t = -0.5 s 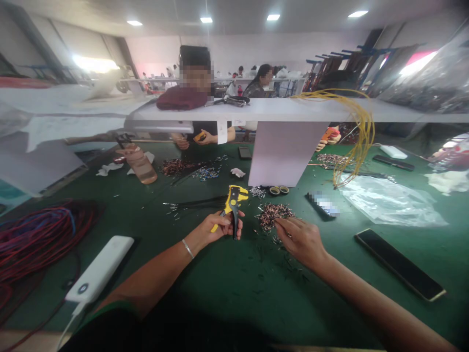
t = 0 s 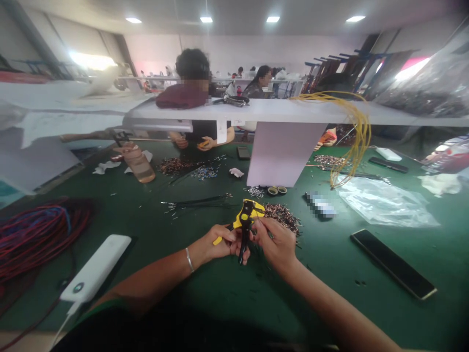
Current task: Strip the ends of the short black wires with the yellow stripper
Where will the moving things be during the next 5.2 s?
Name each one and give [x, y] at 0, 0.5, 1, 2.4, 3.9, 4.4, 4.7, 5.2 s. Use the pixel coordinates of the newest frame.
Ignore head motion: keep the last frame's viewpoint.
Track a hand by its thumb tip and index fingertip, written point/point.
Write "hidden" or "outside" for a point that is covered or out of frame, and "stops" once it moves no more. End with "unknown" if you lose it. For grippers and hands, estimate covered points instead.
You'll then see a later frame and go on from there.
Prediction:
short black wire with silver tip: hidden [290, 218] [294, 222] [329, 225] [320, 297] [315, 300] [328, 303] [330, 300]
left hand: [231, 241]/[249, 240] [234, 246]/[252, 244] [234, 247]/[255, 241] [239, 252]/[259, 232] [244, 254]/[261, 235] [248, 256]/[261, 238] [247, 252]/[257, 241] [253, 249]/[255, 243]
right hand: [258, 222]/[251, 229] [282, 220]/[277, 224] [267, 228]/[268, 235] [295, 218]/[294, 220] [274, 247]/[269, 236] [270, 251]/[263, 242] [273, 247]/[267, 240] [274, 246]/[270, 238]

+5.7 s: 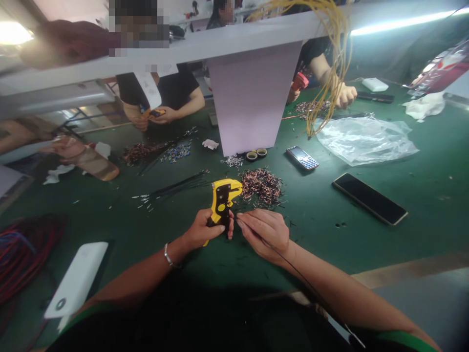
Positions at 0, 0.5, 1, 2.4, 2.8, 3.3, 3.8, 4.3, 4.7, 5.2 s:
yellow and black wire stripper: [221, 206] [222, 206] [220, 205] [222, 207] [221, 206] [223, 209] [221, 204] [209, 193] [209, 194] [213, 196]
short black wire with silver tip: [295, 269] [297, 267] [300, 259] [282, 197] [281, 198] [277, 198] [274, 197] [279, 196] [273, 196] [317, 199]
left hand: [229, 229]/[231, 223] [232, 227]/[228, 223] [232, 223]/[224, 221] [223, 241]/[234, 227] [228, 238]/[230, 228] [233, 239]/[230, 232] [230, 233]/[228, 224] [223, 214]/[222, 208] [223, 216]/[220, 209] [222, 224]/[226, 211]
right hand: [243, 224]/[233, 221] [242, 222]/[234, 218] [243, 219]/[235, 217] [256, 191]/[256, 195] [255, 192]/[254, 196] [256, 190]/[255, 195] [257, 190]/[258, 195] [240, 205]/[242, 210] [243, 203]/[245, 208] [267, 188]/[266, 193]

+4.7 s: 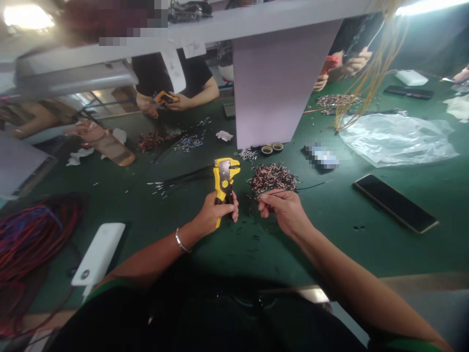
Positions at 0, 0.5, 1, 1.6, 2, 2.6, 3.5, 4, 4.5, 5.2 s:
yellow and black wire stripper: [224, 184] [229, 186] [237, 194] [236, 196] [235, 195] [236, 192] [239, 199] [236, 198] stops
short black wire with silver tip: [292, 191] [343, 197] [318, 241] [309, 249] [306, 248] [329, 209] [305, 187] stops
left hand: [238, 208]/[234, 200] [237, 215]/[242, 203] [240, 224]/[249, 210] [243, 223]/[247, 211] [246, 219]/[241, 215] [244, 221]/[244, 210] [236, 235]/[251, 220] [240, 233]/[248, 219] [241, 231]/[247, 220] [243, 228]/[244, 219]
right hand: [260, 196]/[261, 201] [287, 182]/[285, 187] [271, 205]/[262, 203] [265, 210]/[255, 209] [263, 210]/[255, 209] [276, 192]/[272, 196] [279, 183]/[278, 189] stops

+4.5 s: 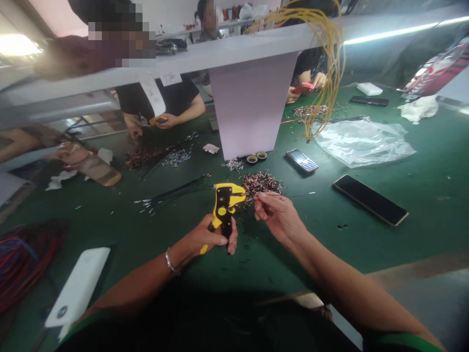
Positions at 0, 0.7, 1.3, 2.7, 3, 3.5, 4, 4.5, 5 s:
left hand: [228, 243]/[234, 231] [230, 240]/[232, 230] [230, 242]/[233, 231] [231, 241]/[233, 229] [231, 242]/[234, 229] [232, 241]/[234, 230] [232, 239]/[233, 232] [233, 236]/[231, 230] [237, 239]/[231, 234]

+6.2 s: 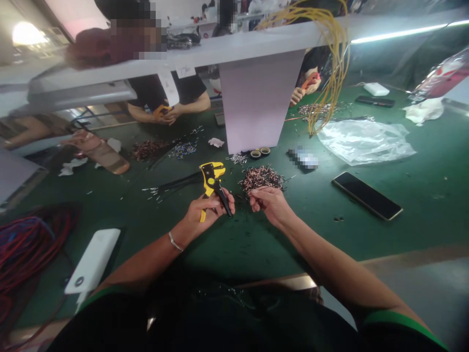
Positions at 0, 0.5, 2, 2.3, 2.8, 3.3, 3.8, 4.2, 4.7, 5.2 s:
yellow and black wire stripper: [212, 183] [212, 183] [227, 191] [227, 193] [223, 189] [221, 192] [222, 195] [221, 194] [225, 194] [225, 198]
short black wire with silver tip: [273, 186] [274, 179] [273, 213] [280, 215] [313, 183] [297, 174] [292, 176] [295, 175] [298, 216] [282, 240]
left hand: [217, 204]/[227, 194] [218, 207]/[227, 196] [227, 222]/[241, 195] [227, 223]/[241, 193] [222, 219]/[238, 195] [223, 222]/[239, 197] [224, 224]/[239, 201] [223, 220]/[237, 201] [229, 222]/[241, 204] [232, 223]/[240, 207]
right hand: [252, 191]/[252, 195] [261, 183]/[266, 188] [255, 202]/[251, 199] [262, 199]/[254, 197] [282, 180]/[279, 184] [278, 177]/[278, 184] [275, 178]/[276, 185] [275, 177]/[276, 185] [264, 202]/[258, 201] [253, 219]/[248, 217]

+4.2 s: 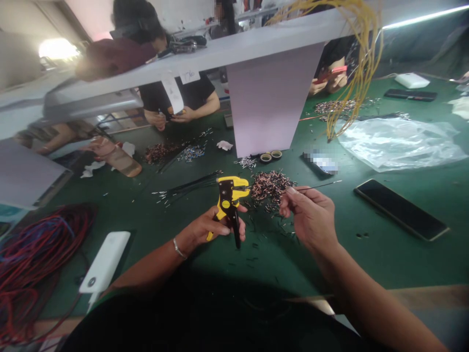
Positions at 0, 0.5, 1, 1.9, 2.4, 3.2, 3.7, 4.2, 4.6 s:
yellow and black wire stripper: [226, 204] [231, 204] [231, 208] [232, 211] stops
short black wire with silver tip: [310, 188] [314, 238] [294, 267] [287, 285] [286, 291] [291, 291] [292, 292] [290, 296] [286, 290]
left hand: [228, 233]/[244, 211] [235, 235]/[248, 214] [237, 237]/[247, 219] [234, 246]/[247, 224] [239, 243]/[245, 227] [240, 245]/[249, 224] [240, 246]/[250, 224] [241, 243]/[246, 231] [247, 239]/[242, 234]
right hand: [287, 189]/[288, 197] [273, 218]/[266, 217] [260, 237]/[254, 236] [255, 244]/[250, 240] [251, 246]/[250, 243] [259, 244]/[256, 244] [259, 244]/[255, 242] [256, 245]/[254, 246] [256, 245]/[254, 247]

